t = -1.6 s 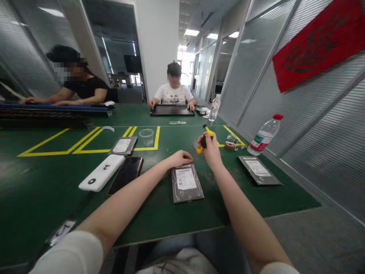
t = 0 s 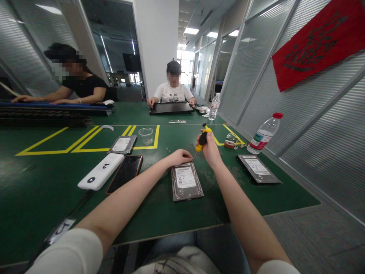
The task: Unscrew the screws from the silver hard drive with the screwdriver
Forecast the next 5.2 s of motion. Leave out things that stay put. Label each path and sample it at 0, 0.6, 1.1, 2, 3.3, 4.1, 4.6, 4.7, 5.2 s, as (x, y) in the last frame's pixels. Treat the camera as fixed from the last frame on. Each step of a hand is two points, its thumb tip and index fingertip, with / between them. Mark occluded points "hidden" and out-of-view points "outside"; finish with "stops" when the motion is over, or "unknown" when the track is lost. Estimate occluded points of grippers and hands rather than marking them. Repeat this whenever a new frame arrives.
left hand: (192, 161)/(193, 163) (196, 186)/(201, 176) (184, 205)/(194, 182) unknown
right hand: (208, 131)/(202, 132) (207, 132)/(199, 132) (208, 132)/(200, 133) (208, 132)/(202, 131) (206, 133)/(199, 132) (205, 134)/(200, 134) (202, 134)/(200, 134) (200, 135)/(202, 135) (217, 131)/(209, 132)

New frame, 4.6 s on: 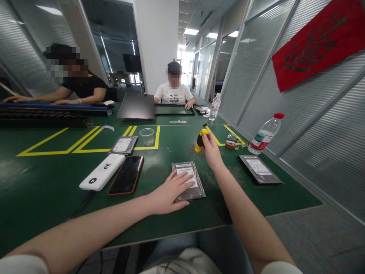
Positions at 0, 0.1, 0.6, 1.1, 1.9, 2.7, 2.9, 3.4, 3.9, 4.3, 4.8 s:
yellow and black screwdriver: (200, 142) (202, 144) (209, 141) stops
silver hard drive with white label: (188, 180) (188, 180) (188, 180) (188, 179) (190, 171) stops
left hand: (187, 204)/(196, 185) (187, 204)/(196, 184) (187, 204)/(197, 184) (187, 204)/(197, 184) (187, 180)/(192, 168) (169, 152)/(170, 152) (170, 152)/(171, 153) (174, 165)/(177, 166) (177, 173)/(178, 173) stops
right hand: (204, 134)/(201, 135) (201, 135)/(204, 136) (218, 132)/(210, 132) (212, 133)/(206, 135) (215, 132)/(209, 134) stops

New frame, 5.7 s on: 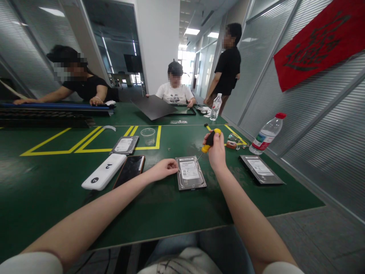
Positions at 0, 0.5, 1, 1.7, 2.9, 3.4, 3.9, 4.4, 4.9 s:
yellow and black screwdriver: (209, 142) (202, 143) (187, 150) (186, 151) (177, 152) (181, 151) (185, 150) (187, 149) (184, 148)
left hand: (180, 171)/(178, 170) (180, 171)/(177, 171) (179, 170)/(177, 171) (179, 170)/(178, 171) (178, 170)/(177, 170) (180, 190)/(181, 163) (184, 189)/(183, 162) (184, 187)/(183, 161) (183, 183)/(181, 162)
right hand: (217, 132)/(211, 133) (212, 133)/(204, 135) (193, 142)/(187, 141) (192, 142)/(186, 142) (169, 147)/(177, 142) (173, 146)/(179, 142) (181, 141)/(187, 140) (188, 139)/(187, 139) (189, 138)/(182, 139)

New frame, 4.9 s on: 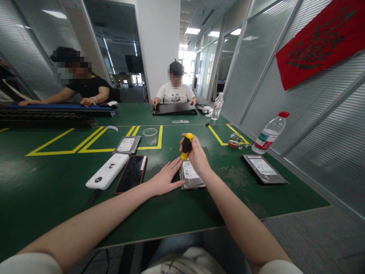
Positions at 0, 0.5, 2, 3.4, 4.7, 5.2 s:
yellow and black screwdriver: (186, 148) (186, 148) (187, 151) (189, 151) (201, 148) (215, 141)
left hand: (186, 182)/(184, 161) (186, 182)/(184, 161) (186, 182)/(184, 162) (185, 183)/(184, 162) (174, 148)/(173, 145) (176, 147)/(180, 147)
right hand: (191, 138)/(185, 138) (191, 138)/(183, 138) (186, 142)/(184, 140) (181, 145)/(189, 142) (197, 137)/(201, 136) (215, 129)/(219, 129)

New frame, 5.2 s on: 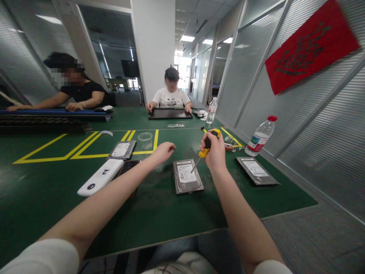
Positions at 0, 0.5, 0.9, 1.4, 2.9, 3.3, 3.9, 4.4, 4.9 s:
yellow and black screwdriver: (207, 145) (220, 147) (221, 148) (222, 147) (226, 147) (226, 147) (226, 147) (225, 147) (216, 149)
left hand: (171, 151)/(175, 151) (195, 168)/(196, 170) (197, 173)/(197, 173) (196, 171)/(197, 174) (195, 170)/(199, 173) (196, 171)/(197, 172) (197, 172)/(197, 172) (198, 172)/(197, 172) (185, 170)/(187, 163)
right hand: (207, 134)/(210, 133) (223, 136)/(225, 136) (223, 137)/(226, 137) (224, 136)/(226, 137) (229, 136)/(232, 137) (229, 137)/(232, 138) (229, 137)/(231, 138) (229, 136)/(231, 138) (220, 136)/(223, 138)

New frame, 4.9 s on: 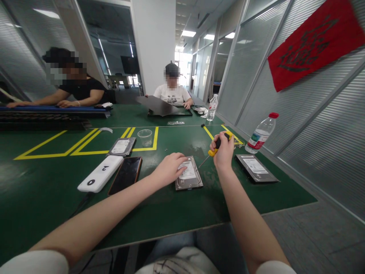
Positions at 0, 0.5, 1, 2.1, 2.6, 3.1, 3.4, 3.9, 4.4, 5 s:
yellow and black screwdriver: (217, 146) (212, 146) (210, 147) (204, 145) stops
left hand: (185, 167)/(188, 160) (181, 187)/(183, 166) stops
right hand: (221, 133)/(224, 135) (210, 136)/(214, 136) (208, 136)/(212, 137) (210, 135)/(204, 136) (210, 135)/(205, 136) (204, 137)/(208, 137) (211, 136)/(202, 137) stops

